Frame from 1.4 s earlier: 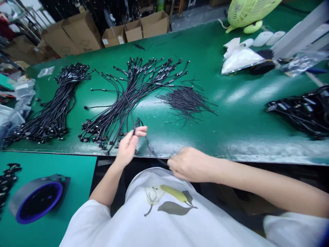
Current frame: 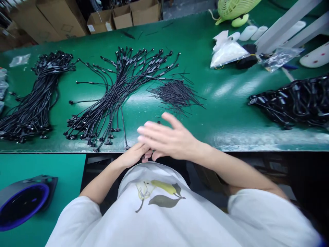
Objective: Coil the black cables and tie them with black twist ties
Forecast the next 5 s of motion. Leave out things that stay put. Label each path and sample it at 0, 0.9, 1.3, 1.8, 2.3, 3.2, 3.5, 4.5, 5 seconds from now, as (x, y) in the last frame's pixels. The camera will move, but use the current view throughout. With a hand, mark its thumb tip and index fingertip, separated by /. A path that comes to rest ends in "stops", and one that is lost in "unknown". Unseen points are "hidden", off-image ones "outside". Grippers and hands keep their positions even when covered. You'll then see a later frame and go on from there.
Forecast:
black cable: (145, 155) (156, 151) (156, 147) (159, 146) (156, 126) (152, 121) (153, 123) (138, 117) (137, 134)
black twist tie: hidden hidden hidden hidden (181, 107) (148, 125) (150, 129) (138, 123) hidden
left hand: (150, 141)/(152, 148) (160, 144)/(162, 154) (160, 141)/(162, 149) (160, 144)/(159, 152) (154, 132)/(153, 140) (150, 128)/(155, 128) (149, 130)/(152, 128) (137, 119)/(146, 120) (130, 123)/(145, 134)
right hand: (152, 143)/(150, 135) (160, 149)/(161, 146) (162, 144)/(161, 143) (161, 147)/(162, 147) (183, 104)/(179, 106) (156, 131)/(153, 133) (153, 133)/(154, 135) (142, 125)/(143, 128) (144, 136)/(146, 141)

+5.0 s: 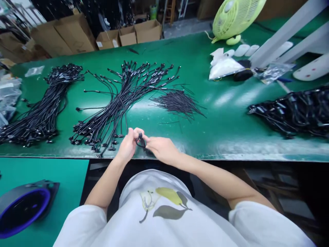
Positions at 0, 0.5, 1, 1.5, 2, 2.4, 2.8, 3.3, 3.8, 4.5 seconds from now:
black cable: (141, 141) (153, 131) (153, 131) (210, 114) outside hidden hidden hidden hidden hidden
black cable: (126, 119) (126, 119) (126, 119) (126, 119) (127, 124) (128, 123) (123, 105) (151, 143) (145, 141) (148, 141)
left hand: (135, 130)/(149, 141) (152, 140)/(155, 132) (160, 137)/(160, 133) (137, 141)/(129, 132) (132, 149)/(131, 143) (118, 161)/(124, 164) (99, 152)/(108, 150) (133, 151)/(141, 157) (146, 147)/(150, 149) (143, 148)/(152, 152)
right hand: (147, 144)/(149, 149) (152, 135)/(157, 145) (157, 141)/(154, 129) (216, 121)/(215, 124) outside (134, 87)/(133, 90) (161, 93)/(160, 96) (165, 132)/(166, 131) (160, 161)/(164, 163) (156, 136)/(157, 142)

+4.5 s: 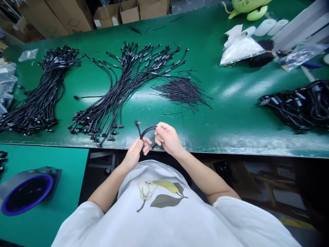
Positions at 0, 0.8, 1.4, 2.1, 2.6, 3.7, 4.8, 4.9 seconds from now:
black cable: (147, 132) (151, 140) (158, 153) (157, 155) (156, 154) (162, 156) (150, 118) (153, 119)
black twist tie: hidden hidden hidden hidden hidden hidden (174, 101) (158, 126)
left hand: (142, 139)/(151, 143) (157, 142)/(155, 146) (160, 149)/(159, 158) (160, 150)/(161, 157) (159, 148)/(161, 155) (166, 149)/(165, 160) (149, 125)/(153, 127) (152, 125)/(156, 124)
right hand: (155, 127)/(156, 133) (159, 141)/(156, 132) (160, 150)/(163, 151) (163, 149)/(164, 150) (160, 146)/(158, 147) (164, 152)/(168, 152) (175, 100)/(174, 102) (163, 124)/(161, 126)

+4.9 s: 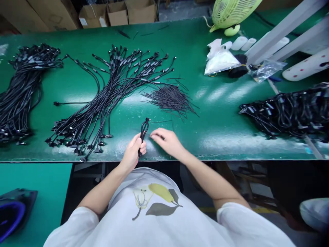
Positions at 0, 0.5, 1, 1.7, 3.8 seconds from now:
black cable: (143, 132) (141, 155) (143, 148) (134, 145) hidden
left hand: (143, 137)/(147, 134) (145, 150)/(146, 154) (145, 150)/(147, 140) (125, 133)/(143, 145) (90, 121)/(86, 113)
right hand: (155, 133)/(153, 135) (142, 156)/(142, 153) (146, 148)/(147, 155) (142, 143)/(143, 147) (224, 100)/(220, 92)

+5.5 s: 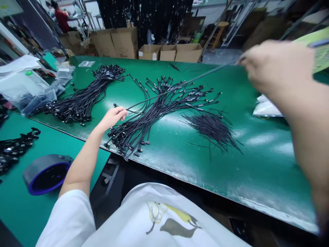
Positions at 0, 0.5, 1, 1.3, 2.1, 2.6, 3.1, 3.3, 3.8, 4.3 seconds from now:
black cable: (177, 87) (189, 143) (176, 131) (174, 136) (166, 129) (164, 131) (177, 153) (179, 154) (178, 154) (187, 163)
left hand: (128, 111)/(127, 115) (184, 146)/(186, 151) (154, 136)/(158, 139) (153, 143)/(155, 148) (146, 129)/(154, 126) (141, 128)/(151, 128) (177, 160)/(178, 166) (178, 161)/(174, 170) (174, 159)/(174, 165) (190, 170)/(187, 178)
right hand: (234, 73)/(229, 86) (195, 140)/(199, 141) (230, 135)/(221, 134) (230, 141)/(222, 139) (214, 150)/(206, 145) (202, 156)/(203, 159) (186, 179)/(190, 183) (185, 160)/(184, 154) (192, 148)/(184, 156) (195, 150)/(189, 157)

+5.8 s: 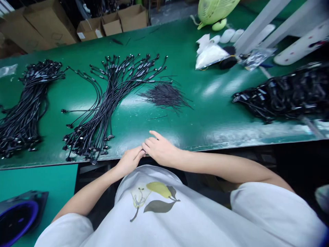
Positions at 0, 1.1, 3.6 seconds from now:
black cable: (143, 151) (143, 135) hidden
left hand: (146, 151)/(144, 156) (143, 140)/(144, 145) unknown
right hand: (147, 149)/(148, 148) (186, 96)/(184, 97) unknown

